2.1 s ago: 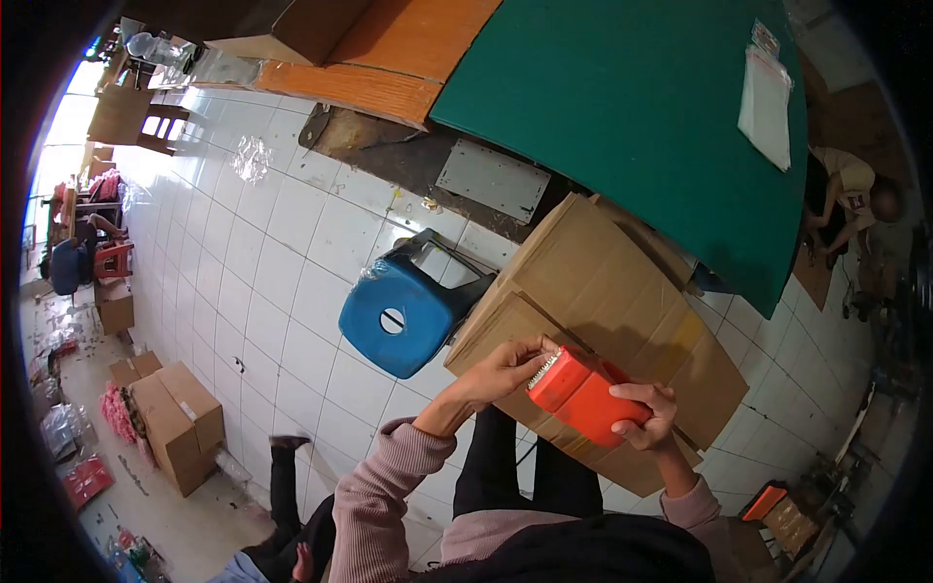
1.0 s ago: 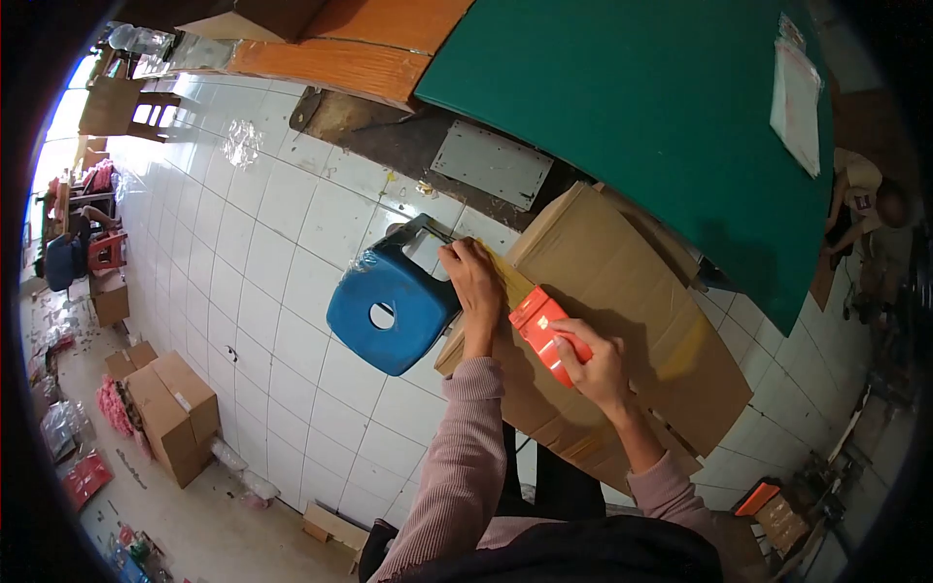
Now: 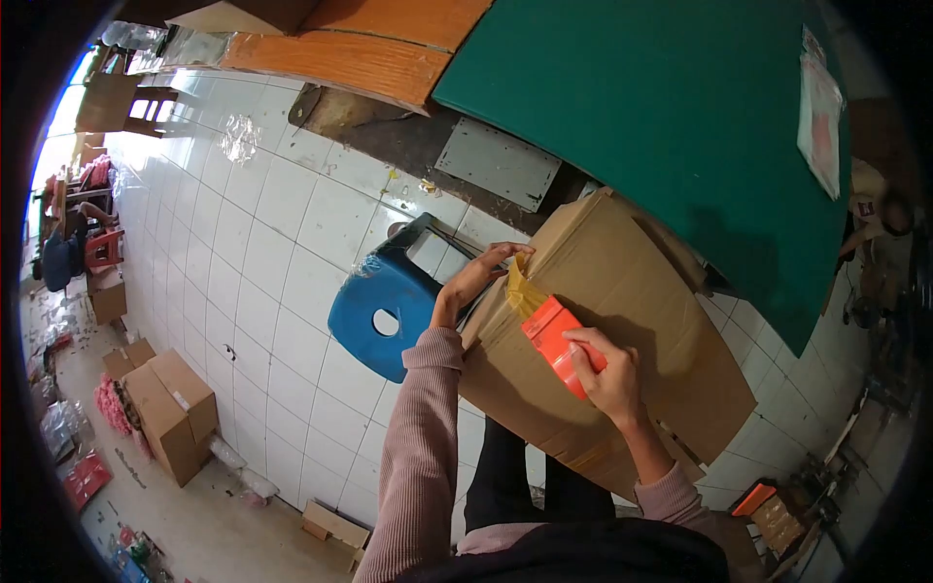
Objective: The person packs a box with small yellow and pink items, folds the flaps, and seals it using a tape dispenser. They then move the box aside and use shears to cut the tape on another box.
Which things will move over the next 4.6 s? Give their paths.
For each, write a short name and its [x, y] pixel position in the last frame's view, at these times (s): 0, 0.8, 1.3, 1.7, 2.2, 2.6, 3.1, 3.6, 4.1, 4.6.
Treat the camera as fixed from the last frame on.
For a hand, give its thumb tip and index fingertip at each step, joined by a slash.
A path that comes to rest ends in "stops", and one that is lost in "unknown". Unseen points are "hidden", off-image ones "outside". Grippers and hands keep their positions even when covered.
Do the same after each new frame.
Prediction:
orange tape dispenser: [563, 345] [563, 345] [568, 362] [685, 457] [696, 472] [705, 474] [708, 478] [699, 468] [693, 464] [726, 432]
cardboard box with yellow tape: [608, 345] [607, 347] [614, 378] stops
left hand: [505, 244]/[524, 253] [514, 263]/[511, 265] [533, 266]/[520, 245] [524, 263]/[512, 228] [658, 381]/[668, 348] [677, 433]/[696, 415] [683, 433]/[692, 410] [684, 460]/[687, 431] [687, 459]/[692, 433] [669, 471]/[667, 456]
right hand: [574, 346]/[571, 336] [575, 346]/[572, 335] [584, 361]/[578, 351] [688, 461]/[685, 452] [694, 479]/[694, 471] [701, 480]/[702, 474] [705, 486]/[706, 480] [697, 474]/[697, 469] [690, 471]/[692, 464] [674, 442]/[675, 438]

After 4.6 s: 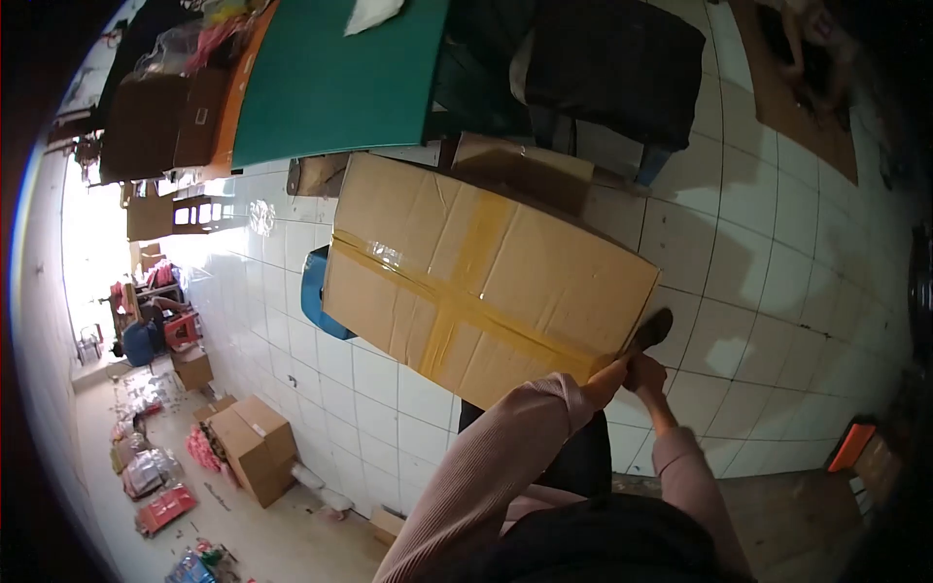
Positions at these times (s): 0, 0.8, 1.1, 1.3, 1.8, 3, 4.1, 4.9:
orange tape dispenser: [586, 309] [297, 60] [292, 95] stops
cardboard box with yellow tape: [481, 284] [481, 284] [481, 284] [475, 273] [501, 300] [662, 402] [671, 297] [671, 297]
cardboard box with clear tape: [525, 171] [525, 171] [525, 171] [525, 171] [525, 171] [525, 171] [496, 248] [510, 240]
left hand: [616, 400]/[615, 382] [346, 222]/[351, 228] [349, 220]/[360, 230] [346, 218]/[368, 224] [353, 270]/[378, 270] [547, 422]/[547, 402] [440, 329]/[450, 325] [445, 332]/[452, 327]
right hand: [625, 364]/[629, 360] [314, 103]/[283, 70] [315, 153]/[294, 116] [587, 293]/[629, 297] [650, 328]/[669, 342] [790, 385]/[780, 379] [534, 178]/[553, 156] [538, 150]/[570, 144]

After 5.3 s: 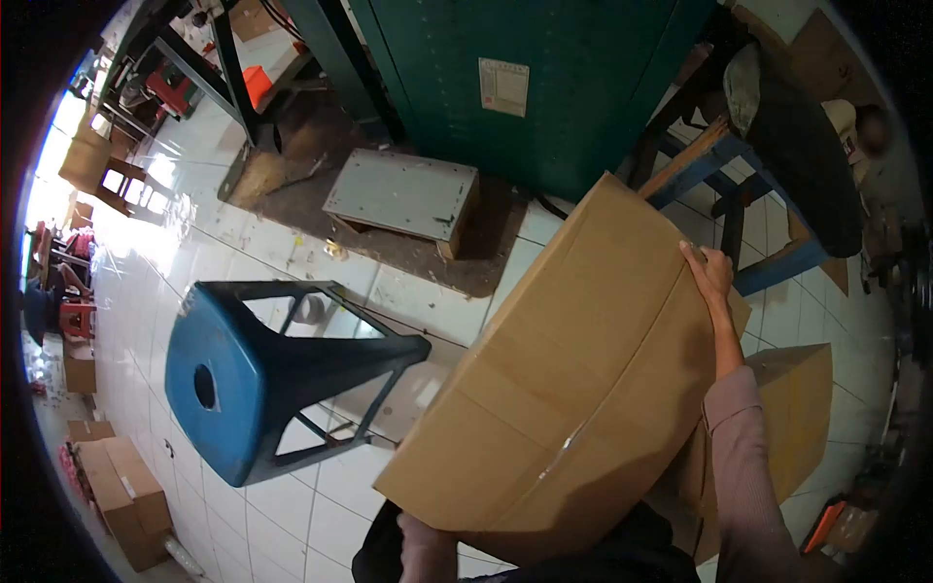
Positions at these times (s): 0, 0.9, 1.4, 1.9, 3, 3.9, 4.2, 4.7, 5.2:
cardboard box with clear tape: [571, 379] [577, 378] [546, 471] outside [79, 451] [72, 371] [86, 327] [108, 303] [109, 284]
left hand: [402, 480]/[413, 474] [414, 507]/[423, 499] outside/[422, 578] unknown
right hand: [678, 245]/[699, 249] [684, 220]/[698, 234] [717, 268]/[722, 292] unknown

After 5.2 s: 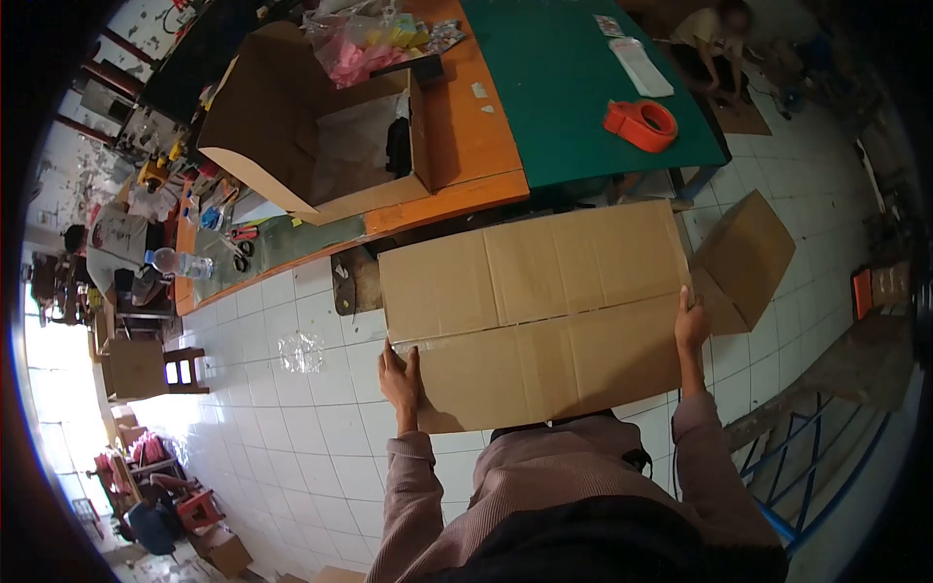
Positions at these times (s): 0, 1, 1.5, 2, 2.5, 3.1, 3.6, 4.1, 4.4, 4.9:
black-handled shears: [239, 252] [237, 252] [247, 270] hidden hidden hidden [626, 340] [740, 330] [722, 333] [719, 335]
left hand: [410, 350]/[387, 340] [253, 256]/[245, 253] [259, 284]/[254, 286] [402, 425]/[398, 414] [478, 448]/[483, 437] [489, 450]/[485, 448] [622, 412]/[628, 394] [714, 375]/[726, 355] [681, 282]/[687, 270] [679, 267]/[684, 253]
right hand: [683, 288]/[692, 297] [618, 322]/[619, 318] [561, 291]/[560, 291] [456, 353]/[457, 354] [613, 323]/[613, 321] [660, 266]/[672, 266] [634, 366]/[612, 363] [737, 342]/[718, 320] [723, 351]/[717, 335] [733, 339]/[710, 348]

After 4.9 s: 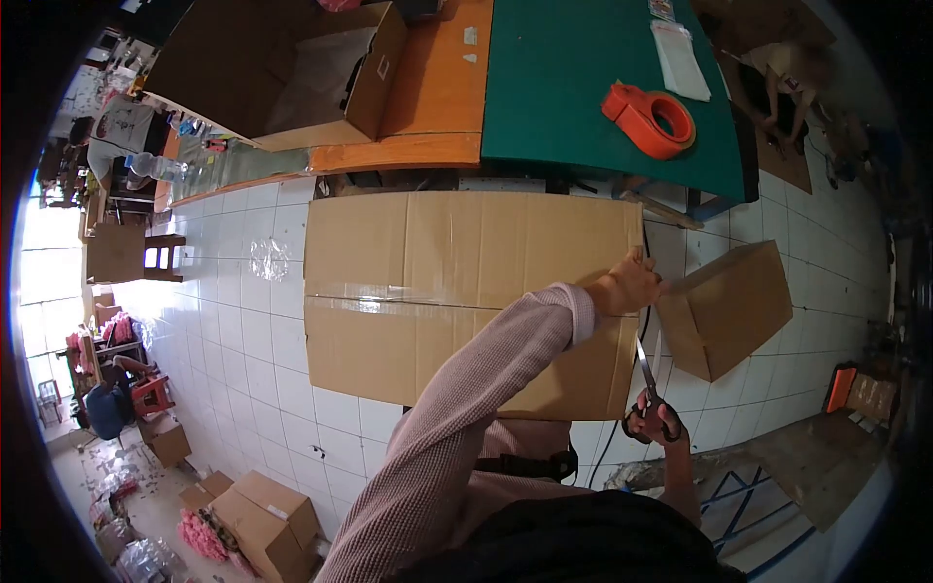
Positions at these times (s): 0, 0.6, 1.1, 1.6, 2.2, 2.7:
black-handled shears: [650, 396] [667, 311] [699, 338] [695, 316] [659, 315] [639, 320]
left hand: [639, 298]/[652, 285] [603, 291]/[622, 267] [634, 368]/[641, 354] [635, 372]/[634, 366] stops
right hand: [666, 406]/[639, 401] [676, 316]/[652, 312] [712, 348]/[696, 347] [699, 335]/[683, 326] [663, 342]/[659, 320] [644, 343]/[651, 315]

